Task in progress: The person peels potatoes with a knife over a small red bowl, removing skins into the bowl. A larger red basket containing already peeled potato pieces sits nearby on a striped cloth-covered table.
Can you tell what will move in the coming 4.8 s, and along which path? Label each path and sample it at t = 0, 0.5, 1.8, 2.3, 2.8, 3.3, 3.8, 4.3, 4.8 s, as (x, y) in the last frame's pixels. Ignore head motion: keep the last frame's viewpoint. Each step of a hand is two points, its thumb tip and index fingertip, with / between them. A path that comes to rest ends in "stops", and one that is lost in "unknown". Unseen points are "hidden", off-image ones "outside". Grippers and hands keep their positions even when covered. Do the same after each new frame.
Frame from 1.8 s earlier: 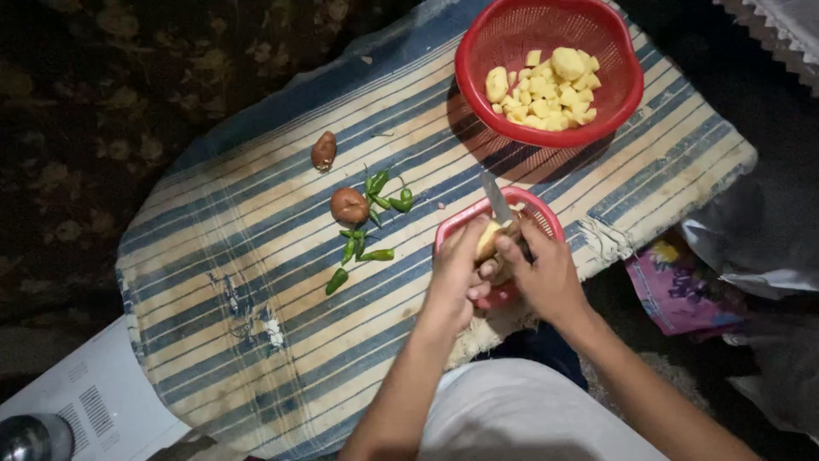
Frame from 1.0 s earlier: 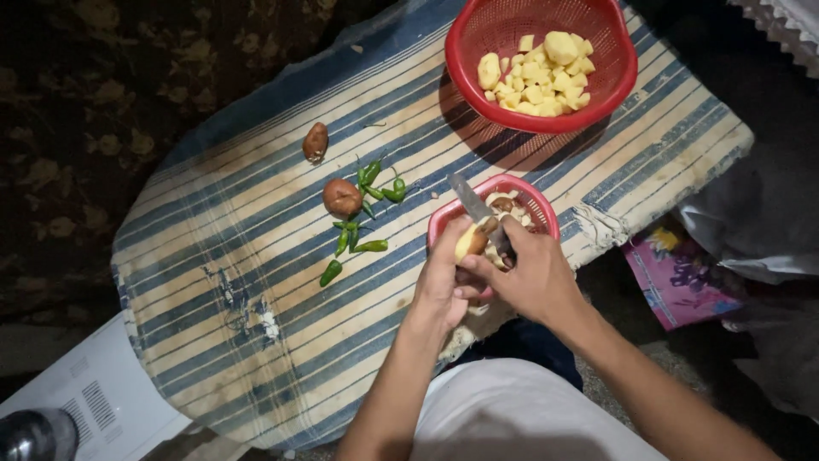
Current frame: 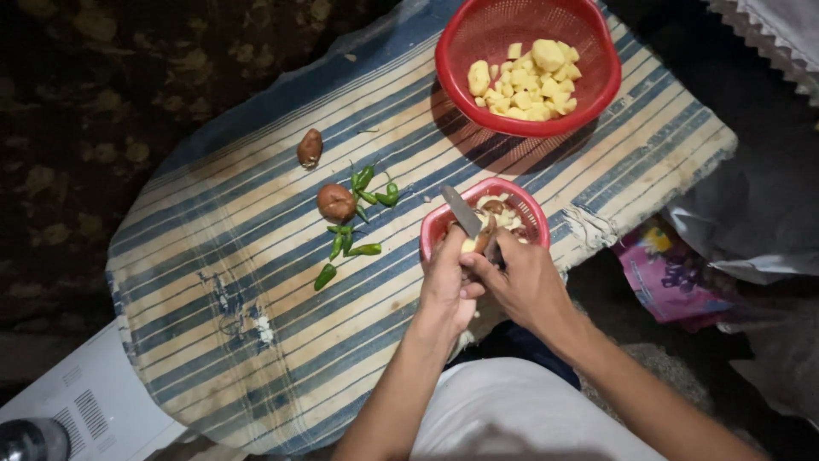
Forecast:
kitchen knife with black handle: (471, 223) (473, 227) (513, 203) (481, 229) (468, 234) (460, 236) (462, 231) (471, 224) (482, 220)
partly peeled potato: (473, 245) (473, 237) (455, 234) (439, 229) (423, 225) (419, 223) (421, 215) (424, 200) (434, 205)
left hand: (461, 221)/(475, 228) (450, 219)/(472, 225) (442, 205)/(472, 229) (429, 203)/(446, 219) (409, 205)/(431, 211) (403, 205)/(424, 207) (403, 199)/(423, 198) (424, 203)/(423, 177) (456, 216)/(444, 186)
right hand: (466, 258)/(483, 240) (474, 249)/(475, 246) (505, 219)/(524, 221) (497, 231)/(508, 252) (486, 237)/(496, 256) (480, 243)/(491, 262) (480, 234)/(500, 271) (493, 229)/(504, 278) (506, 225)/(513, 273)

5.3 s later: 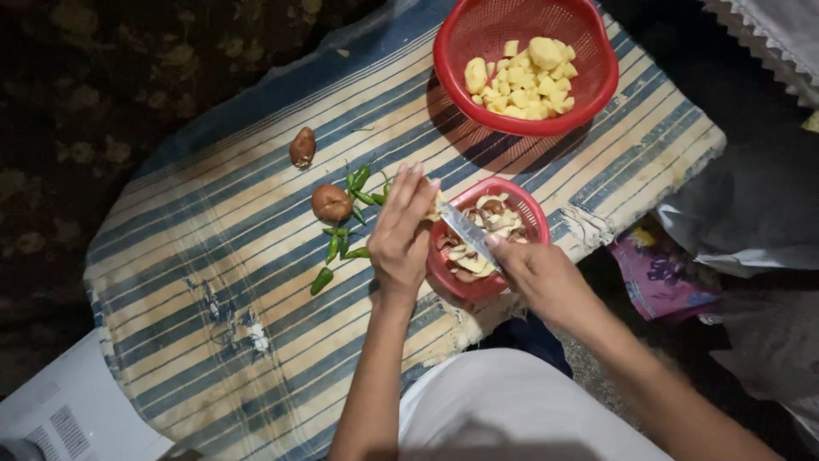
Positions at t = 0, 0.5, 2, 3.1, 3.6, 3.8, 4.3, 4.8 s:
kitchen knife with black handle: (472, 236) (526, 202) (509, 218) (478, 222) (472, 223) (465, 229) (479, 213) (479, 207)
partly peeled potato: (434, 207) (463, 216) (478, 250) (466, 253) (468, 247) (467, 246) (468, 241) (467, 236)
left hand: (417, 213)/(432, 180) (468, 230)/(459, 194) (464, 221)/(487, 216) (450, 224)/(472, 232) (454, 216)/(479, 217) (450, 212)/(478, 217) (450, 210)/(479, 223) (449, 213)/(471, 225)
right hand: (496, 246)/(507, 282) (525, 227)/(537, 235) (494, 258)/(512, 236) (476, 253)/(497, 254) (466, 270)/(488, 241) (463, 264)/(494, 242) (465, 261)/(506, 234) (464, 254)/(508, 239)

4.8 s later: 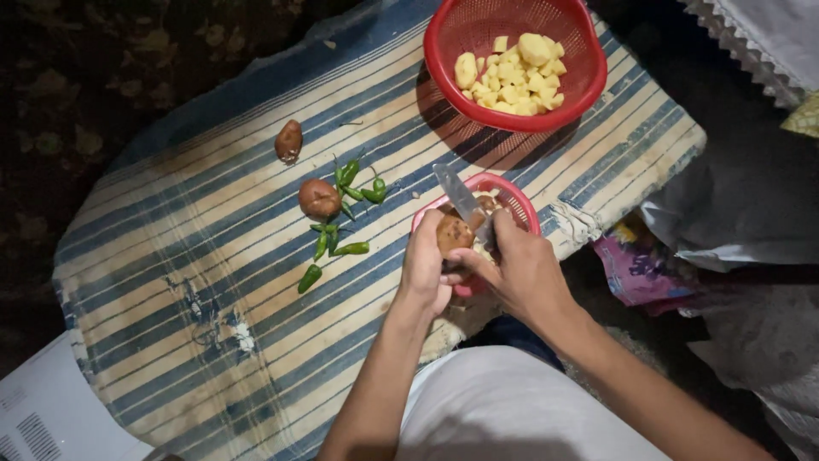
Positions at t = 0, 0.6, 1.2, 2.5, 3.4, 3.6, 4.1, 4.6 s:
kitchen knife with black handle: (467, 206) (458, 217) (451, 224) (498, 195) (489, 209) (486, 210) (477, 214) (469, 221)
left hand: (436, 212)/(459, 225) (436, 210)/(458, 212) (434, 214)/(456, 213) (435, 198)/(452, 213) (454, 215)/(486, 230) (452, 214)/(478, 229) (452, 217)/(479, 231) (446, 222)/(472, 219)
right hand: (452, 254)/(496, 238) (454, 254)/(480, 243) (453, 256)/(482, 243) (521, 213)/(515, 233) (471, 255)/(492, 211) (469, 256)/(494, 205) (472, 251)/(487, 244) (465, 256)/(482, 243)

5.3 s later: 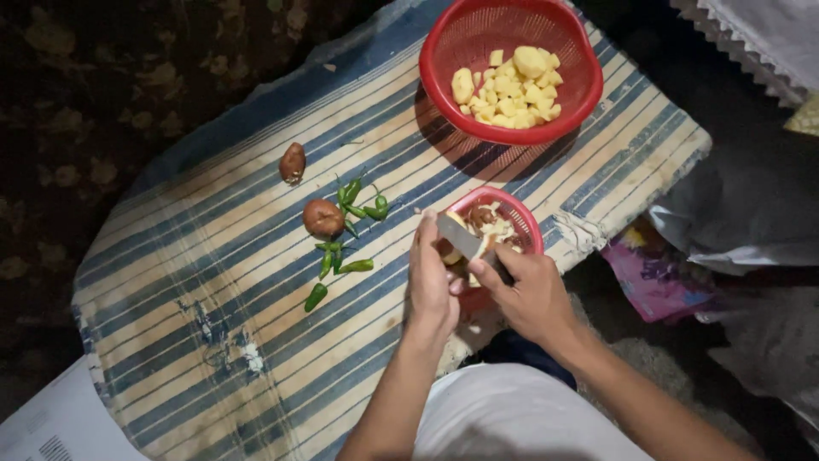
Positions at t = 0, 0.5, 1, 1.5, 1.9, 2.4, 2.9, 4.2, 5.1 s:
kitchen knife with black handle: (467, 243) (491, 217) (498, 215) (503, 211) (500, 220) (511, 207) (523, 213) (484, 224) (471, 228)
partly peeled potato: (452, 243) (446, 246) (455, 250) (457, 250) (455, 246) (453, 247) (449, 244) (468, 261) (466, 258)
left hand: (424, 219)/(449, 224) (421, 222)/(458, 229) (435, 227)/(464, 231) (439, 231)/(463, 236) (440, 229)/(470, 233) (437, 229)/(465, 229) (433, 225)/(464, 230) (459, 236)/(465, 259) (451, 239)/(458, 241)
right hand: (473, 263)/(491, 266) (512, 233)/(515, 241) (524, 227)/(515, 245) (502, 233)/(520, 232) (524, 221)/(532, 248) (521, 225)/(533, 244) (505, 234)/(532, 243) (477, 265)/(502, 254) (460, 276)/(501, 254)

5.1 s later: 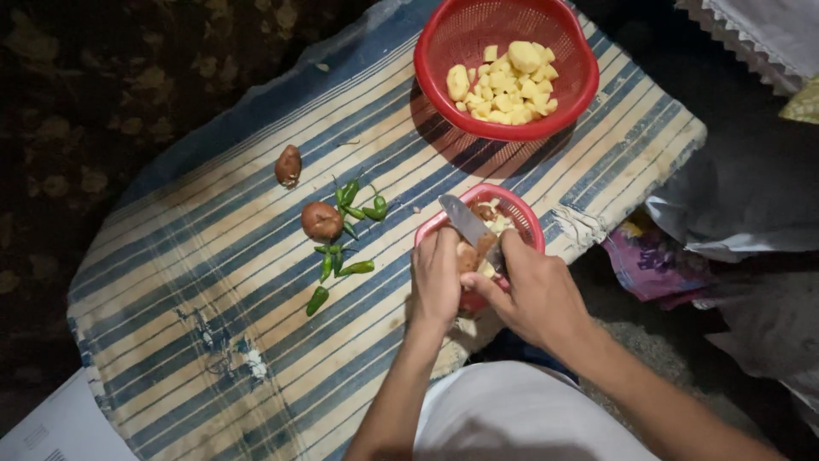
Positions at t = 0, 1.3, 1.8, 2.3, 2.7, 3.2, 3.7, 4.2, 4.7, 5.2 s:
kitchen knife with black handle: (473, 229) (452, 245) (479, 224) (473, 226) (466, 234) (456, 247) (468, 239) (460, 249) (445, 262) (451, 247)
partly peeled potato: (468, 259) (458, 249) (449, 247) (462, 261) (462, 264) (457, 267) (462, 269) (458, 265) (444, 254) (447, 240)
left hand: (453, 240)/(459, 242) (438, 228)/(460, 229) (421, 232)/(450, 233) (443, 233)/(468, 258) (441, 241)/(469, 255) (430, 244)/(455, 244) (450, 237)/(471, 249) (438, 237)/(465, 242) (421, 246)/(441, 238) (425, 240)/(446, 234)
right hand: (465, 279)/(504, 255) (453, 276)/(483, 267) (488, 253)/(490, 250) (459, 281)/(489, 253) (457, 282)/(491, 256) (459, 280)/(484, 269) (475, 268)/(482, 273) (457, 294)/(481, 271) (453, 285)/(475, 278) (462, 271)/(483, 264)

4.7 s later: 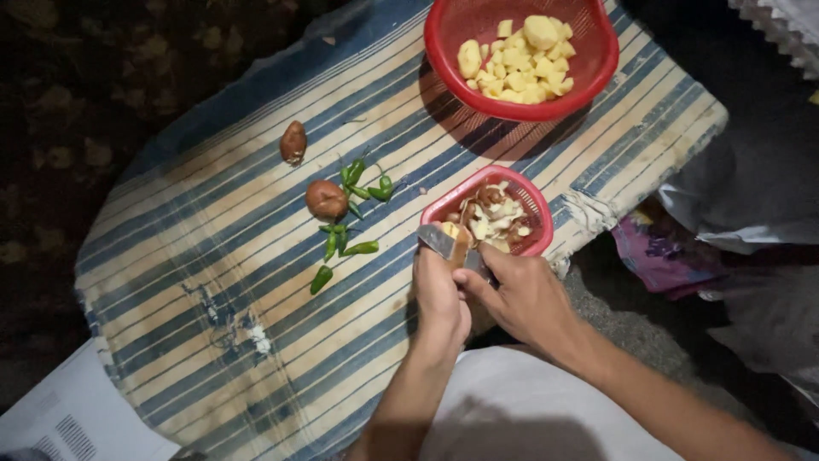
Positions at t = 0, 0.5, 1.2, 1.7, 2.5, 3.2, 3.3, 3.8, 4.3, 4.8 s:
kitchen knife with black handle: (452, 250) (459, 234) (473, 219) (472, 213) (485, 208) (480, 166) (479, 166) (471, 167) (479, 173) (497, 183)
partly peeled potato: (452, 241) (455, 226) (472, 231) (472, 226) (482, 207) (486, 203) (485, 202) (483, 200) (482, 207) (499, 209)
left hand: (428, 231)/(449, 224) (432, 225)/(454, 220) (442, 211)/(468, 205) (441, 210)/(465, 204) (459, 196)/(478, 190) (466, 177)/(488, 192) (465, 175)/(487, 186) (460, 175)/(483, 179) (454, 190)/(484, 194) (476, 193)/(496, 198)
right hand: (459, 273)/(482, 267) (469, 260)/(491, 252) (485, 248)/(504, 231) (485, 242)/(503, 224) (508, 226)/(518, 233) (493, 191)/(494, 174) (489, 191)/(492, 181) (492, 187)/(504, 204) (493, 213)/(512, 194) (520, 212)/(535, 201)

